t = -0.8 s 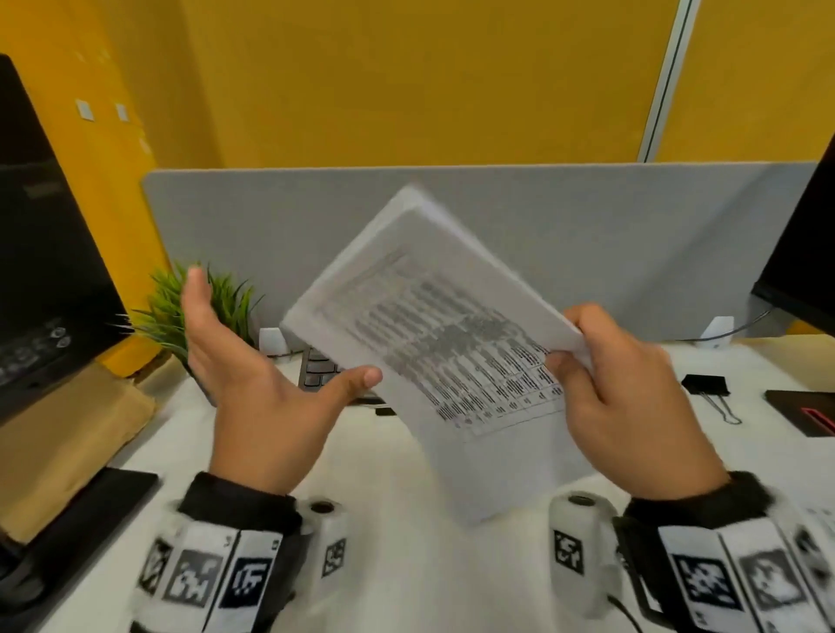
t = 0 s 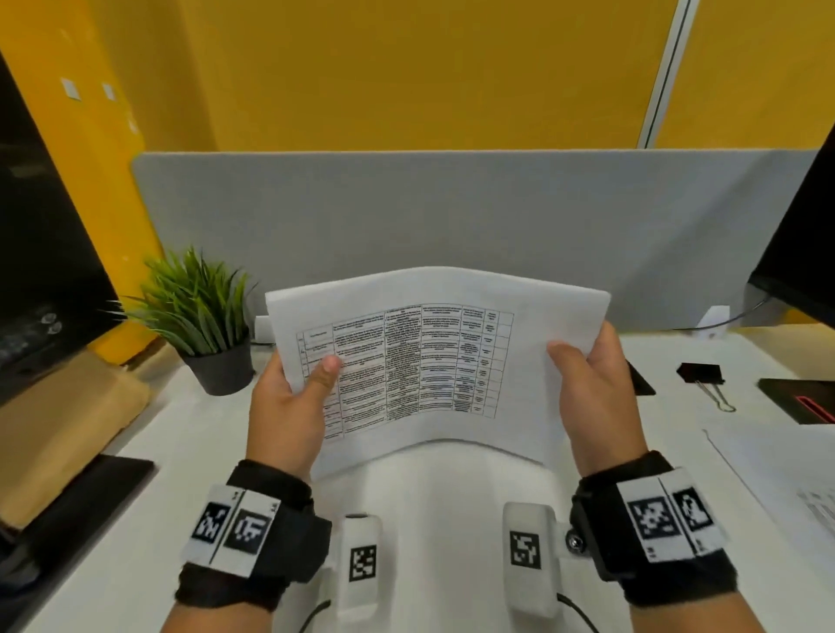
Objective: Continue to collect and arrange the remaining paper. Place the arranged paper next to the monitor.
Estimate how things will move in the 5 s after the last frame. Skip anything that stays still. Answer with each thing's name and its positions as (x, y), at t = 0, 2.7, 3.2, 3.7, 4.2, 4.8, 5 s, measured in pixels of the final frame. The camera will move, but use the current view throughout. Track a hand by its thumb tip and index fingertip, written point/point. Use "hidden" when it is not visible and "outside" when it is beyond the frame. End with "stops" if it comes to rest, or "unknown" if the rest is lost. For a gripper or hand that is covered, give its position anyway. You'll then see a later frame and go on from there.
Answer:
stack of printed papers: (437, 365) hidden hidden outside (503, 280) (457, 306) (461, 343)

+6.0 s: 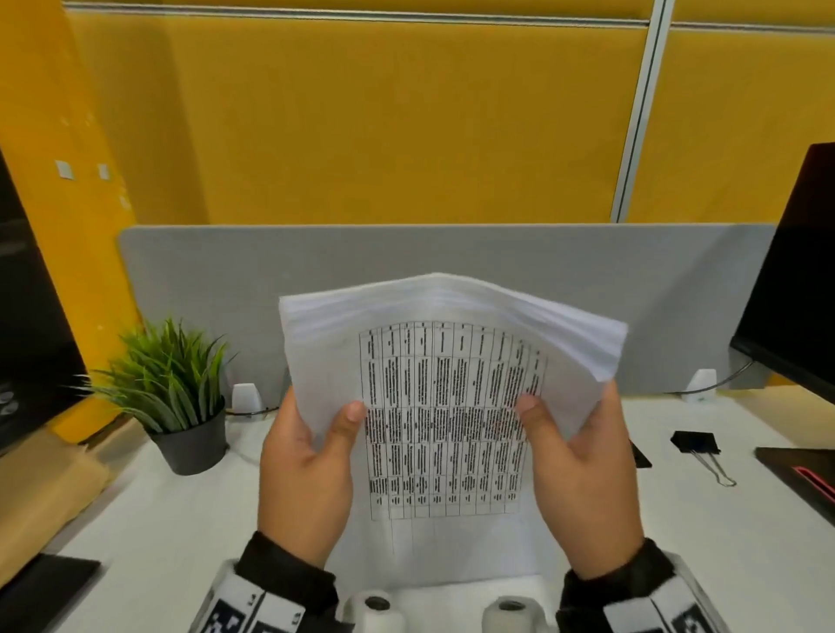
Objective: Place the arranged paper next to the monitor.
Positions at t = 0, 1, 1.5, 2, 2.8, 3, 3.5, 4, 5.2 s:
stack of printed papers: (450, 424) (433, 413) (429, 395) (435, 438) (438, 438) (437, 443) (439, 436) (433, 445) (435, 426)
left hand: (362, 403)/(348, 365) (367, 429)/(354, 395) (362, 424)/(346, 390) (337, 429)/(330, 421) (329, 418)/(311, 390) (327, 423)/(328, 395) (318, 414)/(321, 385) (332, 431)/(326, 399) (378, 418)/(365, 400)
right hand: (517, 394)/(546, 374) (501, 441)/(500, 405) (511, 436)/(501, 402) (538, 395)/(547, 373) (553, 417)/(559, 378) (549, 422)/(547, 389) (567, 419)/(558, 381) (549, 441)/(537, 401) (499, 415)/(510, 388)

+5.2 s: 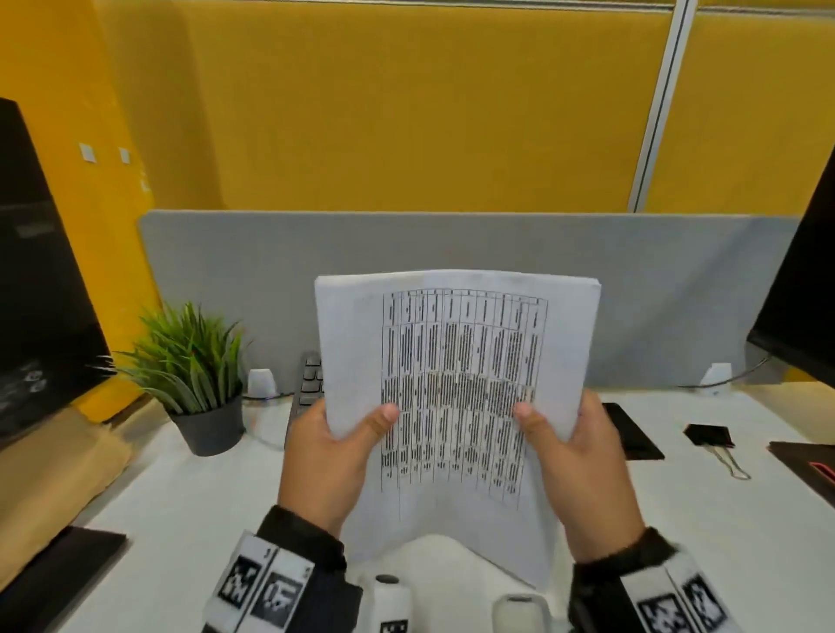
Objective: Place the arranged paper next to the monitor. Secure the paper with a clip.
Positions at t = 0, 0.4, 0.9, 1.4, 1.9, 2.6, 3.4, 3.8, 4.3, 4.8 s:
stack of printed papers: (454, 411) (452, 405) (436, 414) (440, 413) (437, 421) (450, 412) (454, 410) (463, 400) (479, 410) (494, 427)
black binder clip: (710, 437) (710, 437) (690, 408) (679, 391) (595, 339) (478, 377) (452, 329) (511, 251) (451, 240) (518, 255)
left hand: (399, 401)/(386, 383) (392, 414)/(379, 392) (388, 417)/(383, 397) (384, 417)/(377, 396) (382, 411)/(368, 399) (408, 407)/(398, 394) (411, 409)/(398, 407) (417, 399)/(407, 404) (410, 402)/(394, 411) (430, 408)/(414, 409)
right hand: (517, 401)/(529, 375) (509, 409)/(520, 377) (666, 420)/(681, 408) (663, 397)/(684, 400) (541, 395)/(563, 316) (458, 391)/(456, 316) (484, 351)/(488, 271) (541, 272)/(529, 216) (512, 154)/(469, 162) (483, 357)/(497, 305)

